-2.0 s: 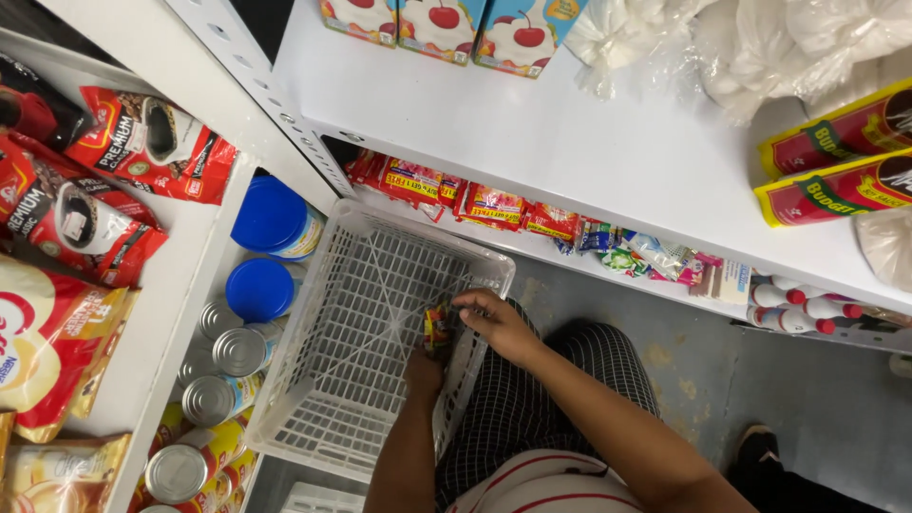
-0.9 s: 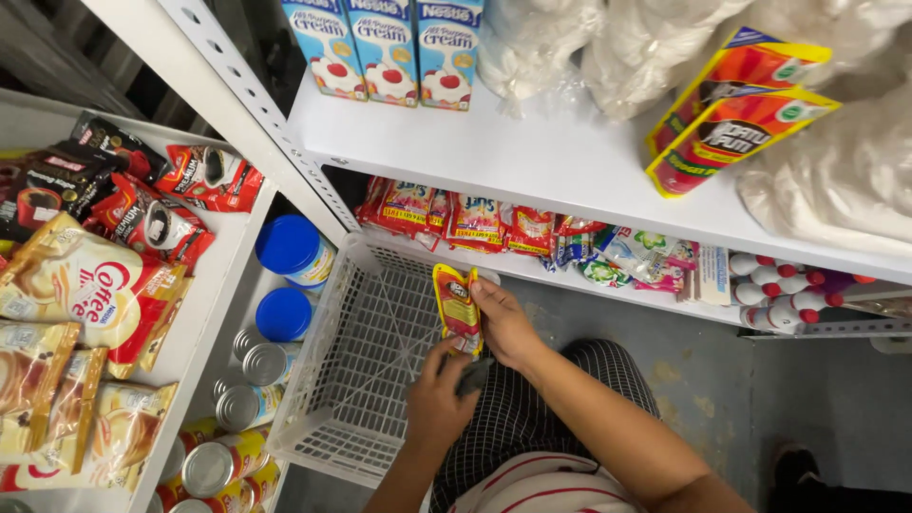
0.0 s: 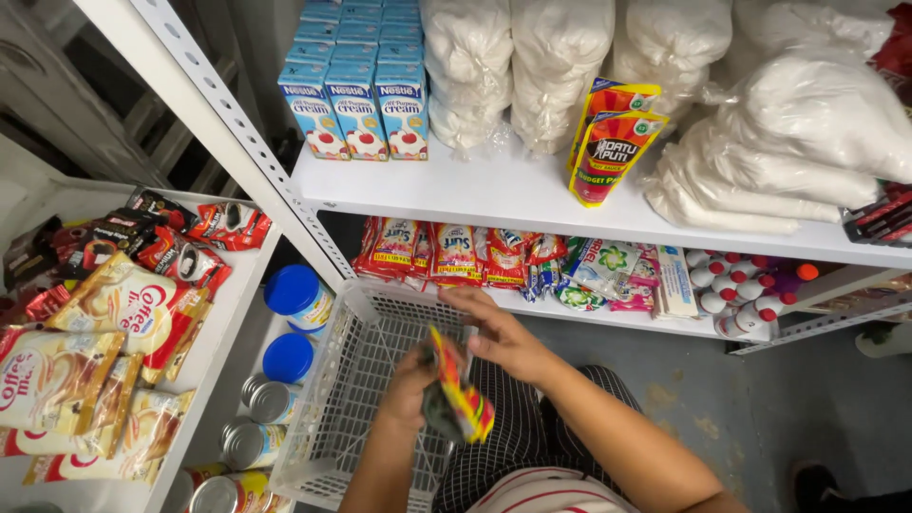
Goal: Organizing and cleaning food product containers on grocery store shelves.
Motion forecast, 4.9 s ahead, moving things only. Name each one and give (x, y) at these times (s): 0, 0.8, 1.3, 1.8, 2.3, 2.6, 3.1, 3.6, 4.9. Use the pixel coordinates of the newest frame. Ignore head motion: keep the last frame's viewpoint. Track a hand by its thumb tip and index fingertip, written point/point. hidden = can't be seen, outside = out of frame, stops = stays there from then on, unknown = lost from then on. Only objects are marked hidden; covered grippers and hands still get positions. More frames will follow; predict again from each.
red soy sauce pouch: (459, 385) (489, 314) (495, 317) (491, 320) (510, 292) (521, 275) (508, 292) (497, 287) (540, 276)
dark grey cloth: (440, 412) (463, 344) (464, 340) (452, 340) (479, 255) (500, 275) (463, 289) (452, 335) (495, 293)
left hand: (441, 363)/(453, 360) (477, 346)/(474, 318) (479, 330)/(468, 332) (463, 330)/(460, 330) (517, 304)/(516, 262) (524, 322)/(523, 277) (504, 338)/(493, 298) (466, 333)/(469, 314) (509, 342)/(516, 315)
right hand: (472, 341)/(444, 300) (497, 294)/(486, 304) (512, 281)/(494, 299) (521, 279)/(485, 284) (524, 283)/(479, 281) (535, 276)/(494, 269) (537, 266)/(501, 271) (546, 252)/(527, 240) (592, 248)/(560, 215)

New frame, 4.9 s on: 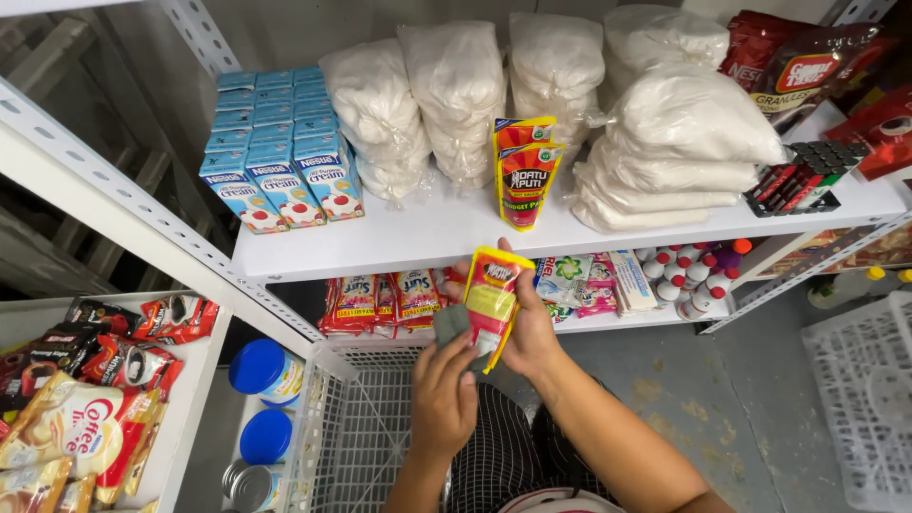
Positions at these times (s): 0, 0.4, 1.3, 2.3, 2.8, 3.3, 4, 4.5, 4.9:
red soy sauce pouch: (493, 302) (503, 292) (501, 264) (469, 182) (471, 182) (471, 176) (471, 169) (472, 169) (466, 159)
dark grey cloth: (452, 328) (456, 370) (464, 333) (458, 222) (459, 222) (460, 217) (462, 204) (457, 212) (453, 219)
left hand: (473, 373)/(475, 345) (464, 360)/(459, 349) (485, 325)/(454, 294) (453, 205)/(449, 207) (456, 205)/(452, 205) (457, 199)/(455, 199) (483, 204)/(456, 198) (481, 199)/(454, 192) (476, 214)/(442, 198)
right hand: (534, 266)/(500, 240) (558, 262)/(521, 231) (553, 284)/(547, 220) (485, 244)/(488, 211) (518, 210)/(557, 170) (522, 208)/(551, 174) (516, 212)/(550, 167) (515, 214)/(559, 163) (511, 218)/(579, 164)

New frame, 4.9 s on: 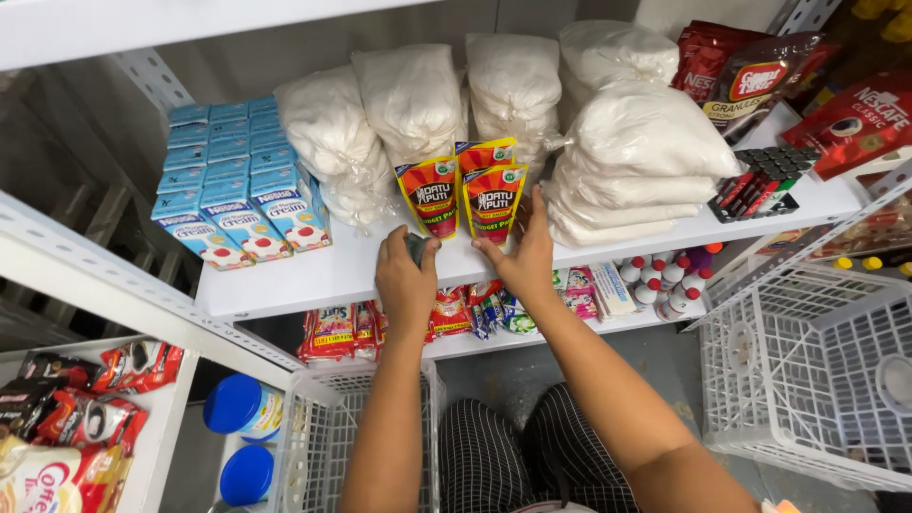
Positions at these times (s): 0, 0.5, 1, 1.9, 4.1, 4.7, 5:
dark grey cloth: (415, 248) (428, 248) (421, 235) (378, 262) hidden hidden hidden
bunch of green vinegar pouches: hidden hidden hidden hidden hidden (166, 494) (277, 500)
left hand: (438, 242)/(402, 227) (429, 247)/(419, 239) (419, 234)/(413, 231) (401, 238)/(387, 236) unknown
right hand: (474, 244)/(537, 186) (467, 241)/(527, 192) (468, 236)/(523, 191) (394, 261)/(423, 163) unknown

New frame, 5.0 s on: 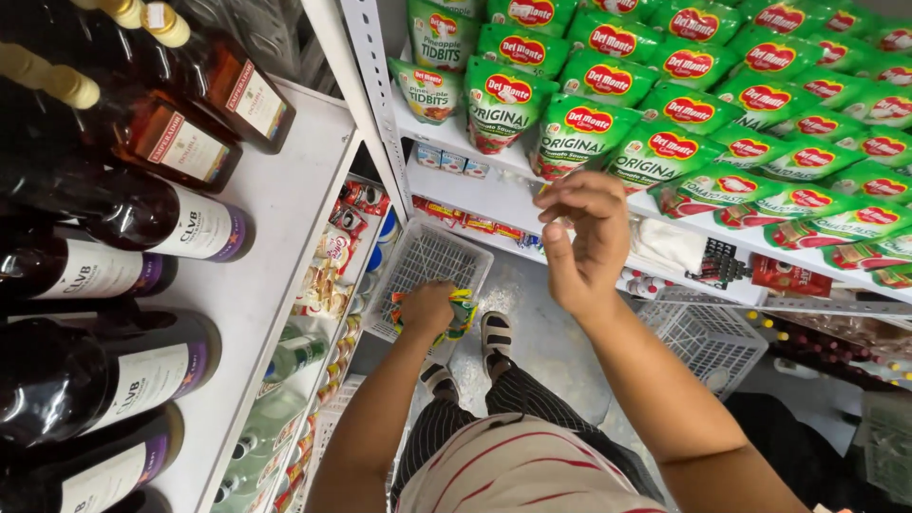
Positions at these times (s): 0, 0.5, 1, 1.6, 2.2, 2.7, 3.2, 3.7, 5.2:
dark grey cloth: hidden hidden (386, 421) (394, 454) (413, 386) (420, 359) (455, 295) (391, 401) (457, 254)
white plastic crate: (428, 282) (428, 282) (428, 282) (421, 287) (497, 320) (532, 342) (535, 356) (509, 353) (453, 349)
white plastic crate: (368, 427) (368, 427) (356, 415) (355, 429) (372, 379) (385, 359) (415, 288) (415, 280) hidden
bunch of green vinegar pouches: (445, 312) (430, 294) (503, 336) stops
left hand: (445, 301)/(448, 293) (442, 307)/(443, 294) (373, 401)/(357, 427) (378, 424)/(370, 447) (403, 363)/(400, 378) (414, 334)/(407, 353) (449, 274)/(443, 278) (385, 375)/(383, 376) (454, 270)/(454, 249)
right hand: (550, 224)/(563, 199) (486, 296)/(486, 295) (474, 316)/(485, 321) (460, 321)/(465, 315) (539, 368)/(542, 355) (565, 398)/(572, 377) (570, 412)/(578, 389) (559, 398)/(568, 371) (509, 287)/(494, 254)

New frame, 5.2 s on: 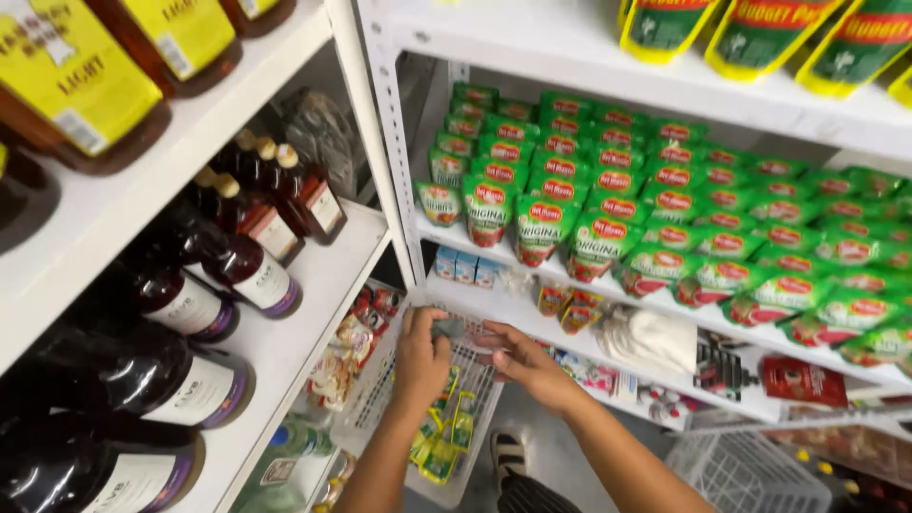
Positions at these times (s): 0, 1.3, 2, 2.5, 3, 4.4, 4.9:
dark grey cloth: (449, 329) hidden hidden hidden (367, 179) stops
white plastic crate: (425, 402) (542, 146) stops
bunch of green vinegar pouches: hidden outside outside outside (463, 347) hidden hidden
left hand: (440, 335)/(438, 313) outside outside outside (461, 319)/(462, 314) unknown
right hand: (495, 351)/(483, 324) outside outside unknown

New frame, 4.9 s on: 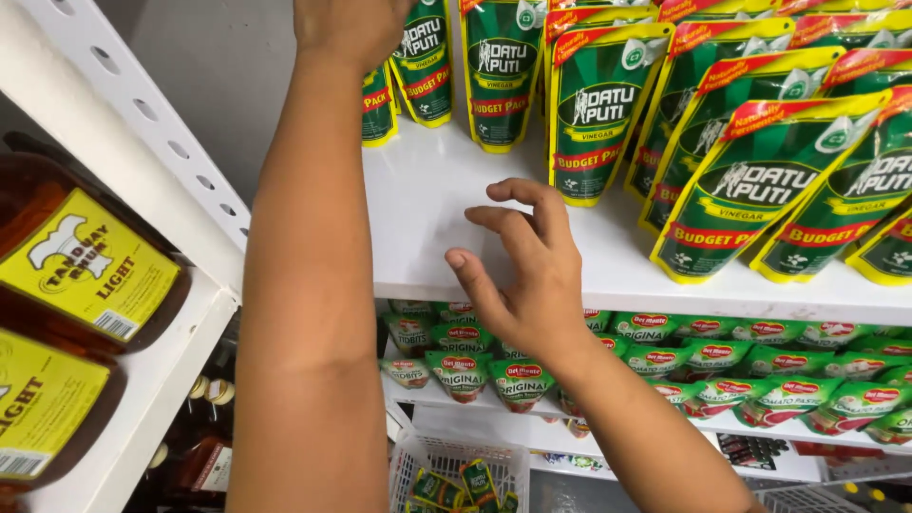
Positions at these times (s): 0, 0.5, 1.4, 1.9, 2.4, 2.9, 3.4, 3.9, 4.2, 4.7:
bunch of green vinegar pouches: (563, 93) (563, 93) (563, 93) (551, 98) (546, 100) (540, 86) (467, 381) outside hidden hidden
right hand: (454, 251)/(478, 216) (422, 345)/(507, 230) (497, 445)/(525, 395) (532, 242)/(557, 210) (516, 246)/(546, 211) (525, 233)/(554, 204) (552, 457)/(556, 425) outside outside/(508, 506) (723, 267)/(767, 235)

